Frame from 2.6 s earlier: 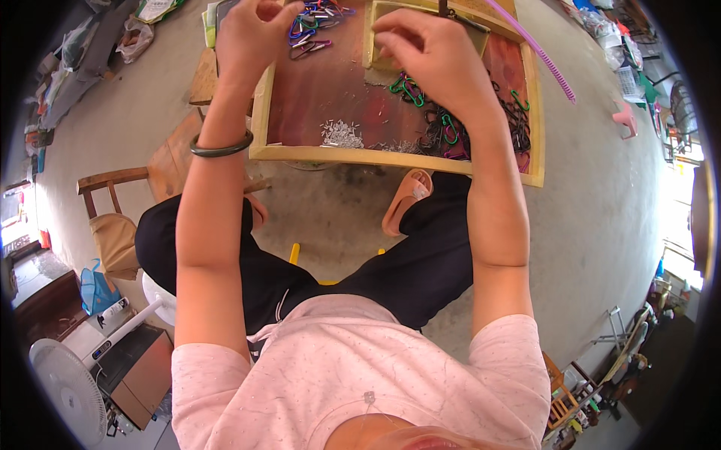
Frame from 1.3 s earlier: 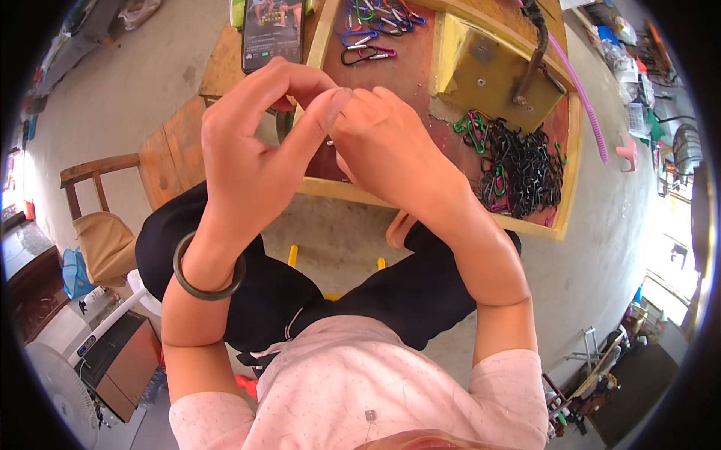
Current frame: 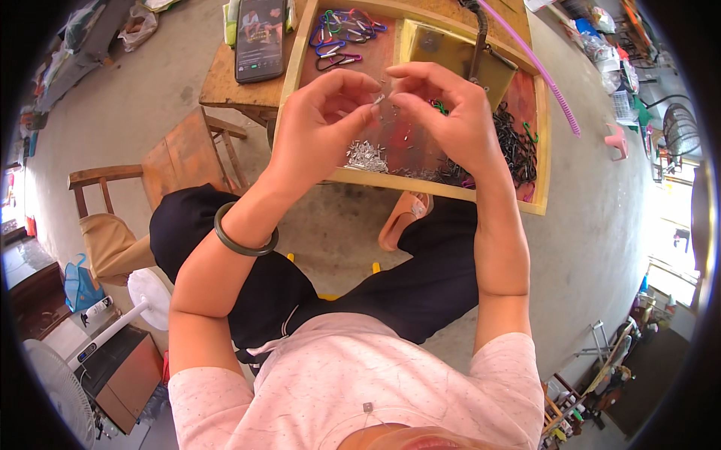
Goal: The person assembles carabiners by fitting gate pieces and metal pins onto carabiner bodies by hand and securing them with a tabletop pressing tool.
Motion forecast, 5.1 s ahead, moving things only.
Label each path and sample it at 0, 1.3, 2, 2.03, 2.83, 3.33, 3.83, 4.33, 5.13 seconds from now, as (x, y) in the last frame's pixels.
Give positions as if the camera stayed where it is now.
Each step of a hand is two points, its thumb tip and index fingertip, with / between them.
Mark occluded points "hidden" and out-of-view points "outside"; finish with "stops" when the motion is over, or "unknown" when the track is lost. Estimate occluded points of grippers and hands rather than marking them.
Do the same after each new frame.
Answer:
silver gate piece: (379, 99) (399, 134) (396, 131) (394, 130) (388, 126) (384, 123) (383, 118) (382, 117) (385, 131)
left hand: (374, 109)/(372, 95) (391, 139)/(393, 130) (390, 135)/(389, 134) (388, 135)/(387, 134) (372, 129)/(369, 129) (378, 122)/(378, 120) (376, 117)/(377, 115) (373, 118)/(369, 111) (367, 137)/(369, 127)
right hand: (397, 98)/(393, 85) (418, 139)/(418, 129) (404, 136)/(402, 124) (404, 137)/(401, 124) (409, 148)/(411, 149) (399, 119)/(395, 118) (392, 111)/(385, 108) (392, 114)/(389, 112) (391, 128)/(387, 132)

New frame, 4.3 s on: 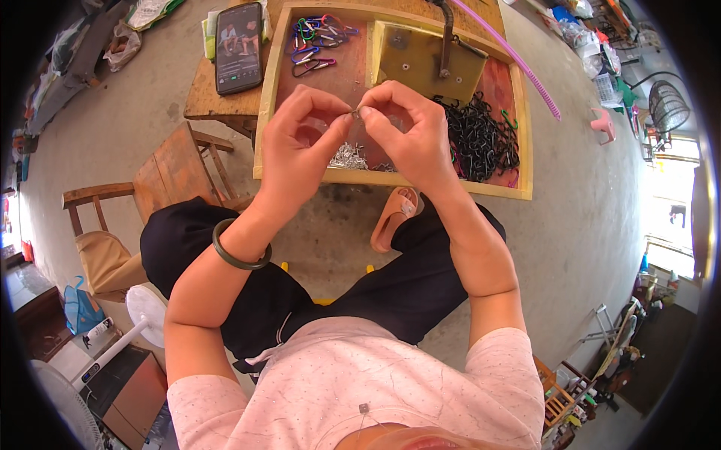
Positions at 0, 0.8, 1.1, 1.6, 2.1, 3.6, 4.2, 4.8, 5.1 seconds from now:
green carabiner body: (405, 106) (405, 106) (405, 106) (405, 106) (405, 106) (405, 106) (406, 91) (401, 110) (384, 87)
silver gate piece: (354, 114) (358, 127) (349, 120) (353, 110) (398, 27) stops
purple carabiner body: hidden hidden hidden hidden (405, 111) (405, 111) (383, 91) (405, 133) (405, 133)
left hand: (347, 116)/(342, 110) (343, 135)/(343, 125) (342, 131)/(339, 123) (353, 118)/(351, 107) (327, 92)/(325, 83) (333, 97)/(332, 94) (376, 113)/(372, 108) (375, 111)/(371, 111) (379, 112)/(376, 114)
right hand: (364, 110)/(362, 109) (365, 125)/(362, 129) (363, 121)/(358, 113) (364, 110)/(359, 98) (412, 19)/(401, 21) (425, 122)/(435, 116) (412, 83)/(416, 82) (402, 98)/(400, 91) (388, 80)/(383, 71)

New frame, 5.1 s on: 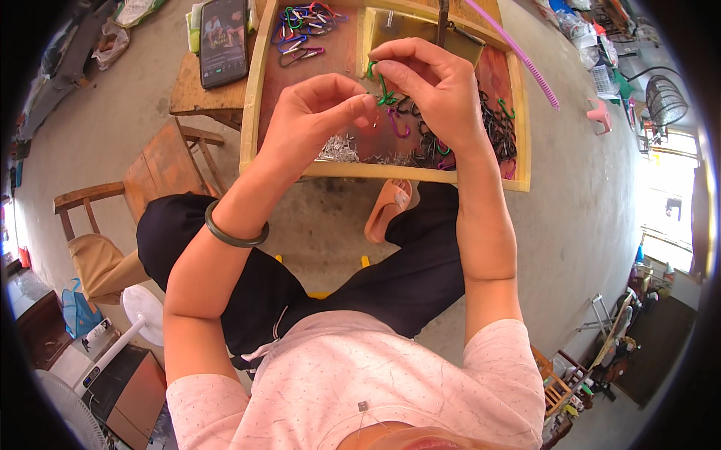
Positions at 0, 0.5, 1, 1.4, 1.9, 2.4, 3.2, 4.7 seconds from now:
green carabiner body: (375, 75) (353, 68) (356, 73) (398, 54) (355, 57) (422, 18) (403, 10) hidden
left hand: (370, 102)/(368, 104) (356, 87)/(351, 93) (361, 81)/(361, 90) (338, 61)/(342, 80) (363, 74)/(365, 81) (380, 38)/(370, 42) (386, 24)/(368, 28) (375, 24)/outside
right hand: (380, 68)/(374, 59) (369, 98)/(351, 47) (368, 104)/(353, 50) (433, 92)/(388, 29) (367, 101)/(366, 44) (401, 43)/(411, 8) (396, 31)/outside (405, 18)/outside

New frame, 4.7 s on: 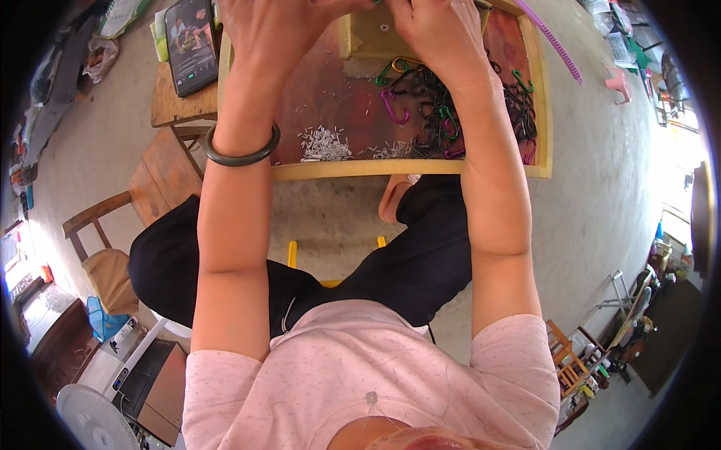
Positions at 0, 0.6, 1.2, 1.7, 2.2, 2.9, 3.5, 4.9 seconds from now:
right hand: outside outside outside outside outside (384, 97)/(385, 92) (372, 114)/(376, 110) outside

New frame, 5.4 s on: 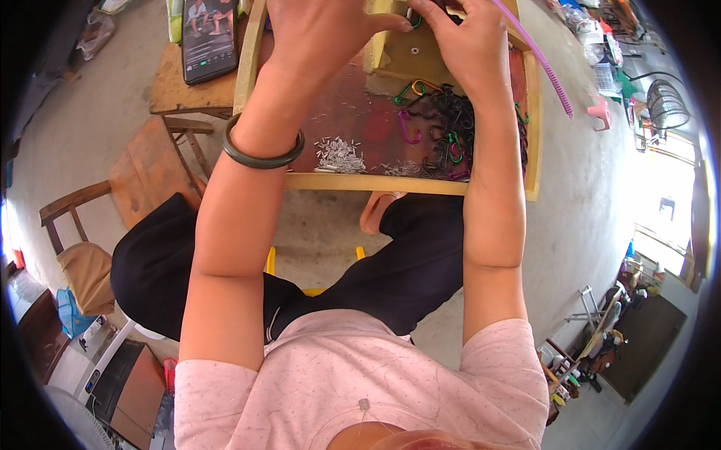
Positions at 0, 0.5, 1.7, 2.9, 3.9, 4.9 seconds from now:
green carabiner body: (415, 20) (417, 21) hidden (290, 9) stops
silver gate piece: hidden hidden hidden (290, 136) (359, 126) (366, 126)
left hand: (393, 18)/outside (399, 19)/outside (287, 23)/(268, 21) (274, 139)/(266, 135) (358, 136)/(354, 121) (362, 136)/(360, 126)
right hand: outside outside (352, 113)/(349, 104) (344, 161)/(332, 160) (428, 126)/(426, 117) (433, 142)/(431, 136)

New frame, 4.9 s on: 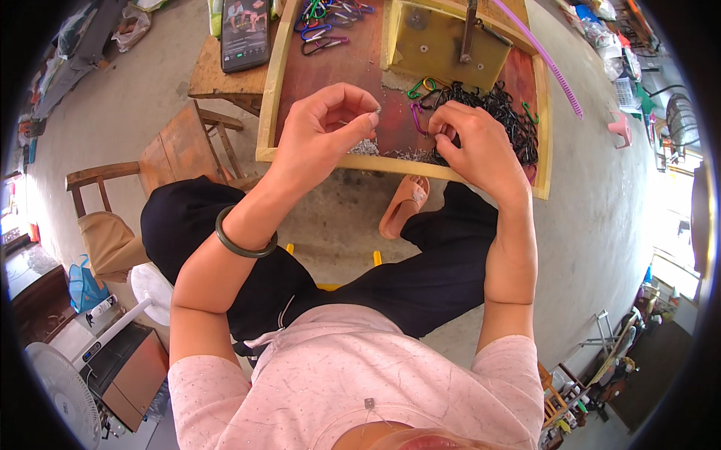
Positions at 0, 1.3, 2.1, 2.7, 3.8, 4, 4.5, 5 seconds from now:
silver gate piece: (377, 110) (372, 103) hidden hidden (376, 107) (372, 99) (361, 109) (384, 118)
left hand: (373, 118)/(373, 110) (369, 108)/(370, 105) (359, 108)/(356, 106) (366, 114)/(362, 111) (368, 104)/(375, 105) (366, 103)/(364, 99) (361, 114)/(362, 101) (371, 124)/(375, 118)
right hand: (443, 134)/(441, 128) (406, 114)/(402, 101) (414, 128)/(414, 126) (410, 121)/(412, 120) (389, 107)/(383, 95) (387, 108)/(384, 96) (386, 107)/(385, 110) (390, 116)/(383, 118)

